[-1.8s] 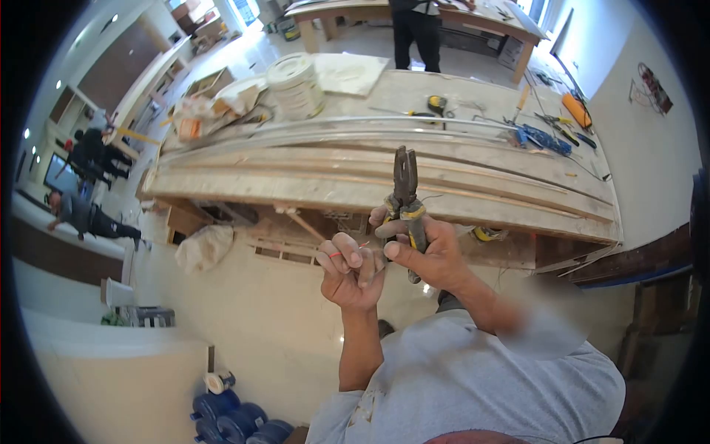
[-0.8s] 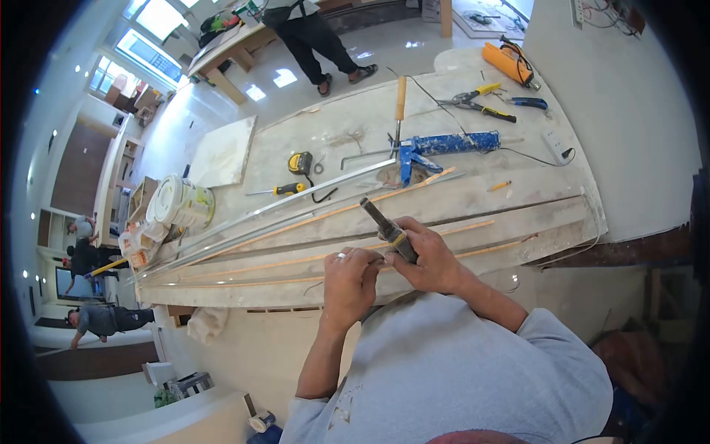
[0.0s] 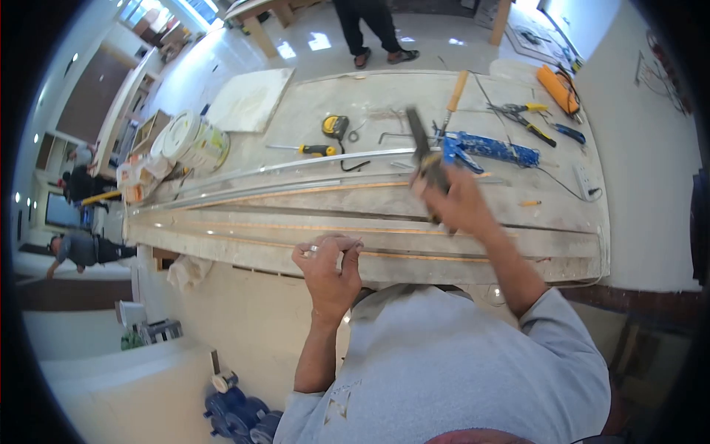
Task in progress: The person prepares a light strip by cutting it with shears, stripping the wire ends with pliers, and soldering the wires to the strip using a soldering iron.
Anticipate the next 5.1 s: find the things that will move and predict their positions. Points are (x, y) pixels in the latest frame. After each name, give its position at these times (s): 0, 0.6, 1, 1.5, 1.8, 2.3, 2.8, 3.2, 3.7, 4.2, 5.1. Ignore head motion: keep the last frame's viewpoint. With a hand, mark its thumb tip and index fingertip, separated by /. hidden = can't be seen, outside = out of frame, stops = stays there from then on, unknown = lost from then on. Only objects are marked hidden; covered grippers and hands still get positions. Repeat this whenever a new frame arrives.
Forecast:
black and yellow combination pliers: (428, 164) (396, 84) (408, 93) stops
short thin electrical wire: (359, 246) (309, 250) (318, 233) (360, 284) (403, 337) (460, 341) (517, 303) (524, 279) (536, 259) (531, 250) (483, 235)
left hand: (358, 243)/(356, 245) (308, 250)/(306, 252) (316, 237)/(315, 238) (355, 283)/(358, 282) (395, 331)/(396, 330) (448, 337)/(451, 335) (510, 309)/(512, 308) (519, 282)/(521, 283) (496, 244)/(497, 231) (468, 240)/(469, 231) (455, 237)/(461, 229)
right hand: (413, 183)/(421, 183) (399, 93)/(404, 88) (334, 198)/(319, 178) (382, 293)/(378, 285) (413, 344)/(417, 337) (469, 345)/(475, 337) (523, 301)/(526, 297) (532, 278)/(526, 278) (544, 248)/(542, 251) (531, 231)/(530, 237) (490, 236)/(489, 232)

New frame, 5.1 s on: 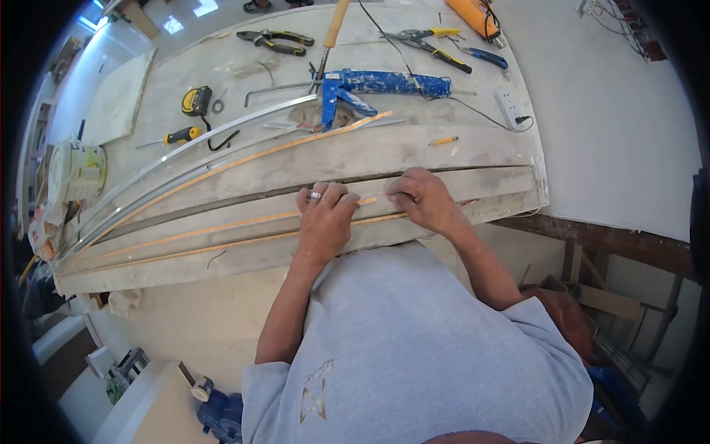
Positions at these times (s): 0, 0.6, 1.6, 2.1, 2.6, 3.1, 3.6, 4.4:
short thin electrical wire: (387, 196) (384, 196) (383, 197) (382, 197) (403, 213) (420, 212) hidden hidden
left hand: (352, 206)/(357, 196) (354, 206)/(356, 196) (355, 204)/(356, 196) (355, 204)/(356, 197) (393, 211)/(392, 205) (320, 237)/(329, 239) (237, 211)/(246, 217) (195, 243)/(191, 239)
right hand: (396, 196)/(394, 191) (394, 195)/(392, 191) (390, 195)/(393, 192) (391, 195)/(392, 192) (410, 212)/(415, 205) (416, 216)/(418, 206) (419, 188)/(421, 181) (245, 309)/(214, 292)

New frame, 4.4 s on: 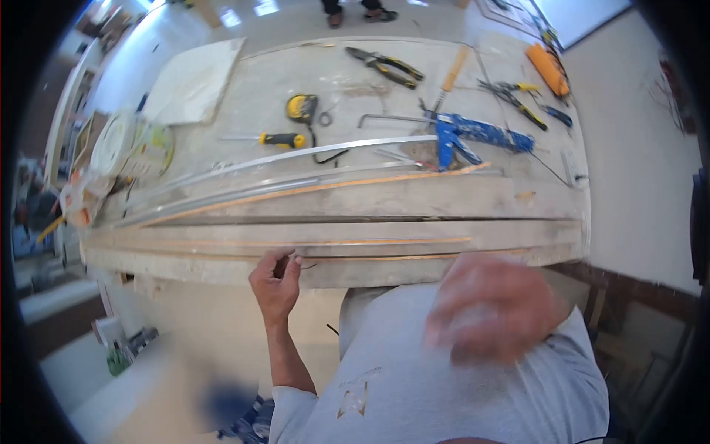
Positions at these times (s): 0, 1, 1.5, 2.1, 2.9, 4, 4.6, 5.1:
small coil of solder: (325, 119) (332, 122) (337, 125) (370, 137) (446, 277) (455, 241) stops
wooden-handled soldering iron: (447, 88) (447, 88) (450, 80) (458, 71) (590, 160) (539, 226) (525, 233) (521, 234)
left hand: (297, 254)/(292, 250) (329, 110)/(327, 110) (331, 121)/(331, 114) (368, 132)/(370, 115) (445, 270)/(445, 264) (459, 238)/(455, 234) (455, 242)/(450, 243) (455, 241)/(451, 242)
right hand: (457, 332)/(442, 320) (505, 109)/(504, 105) (445, 67)/(455, 78) (456, 51)/(464, 57) (612, 168)/(604, 157) (557, 223)/(550, 213) (542, 233)/(539, 222) (537, 235)/(532, 224)

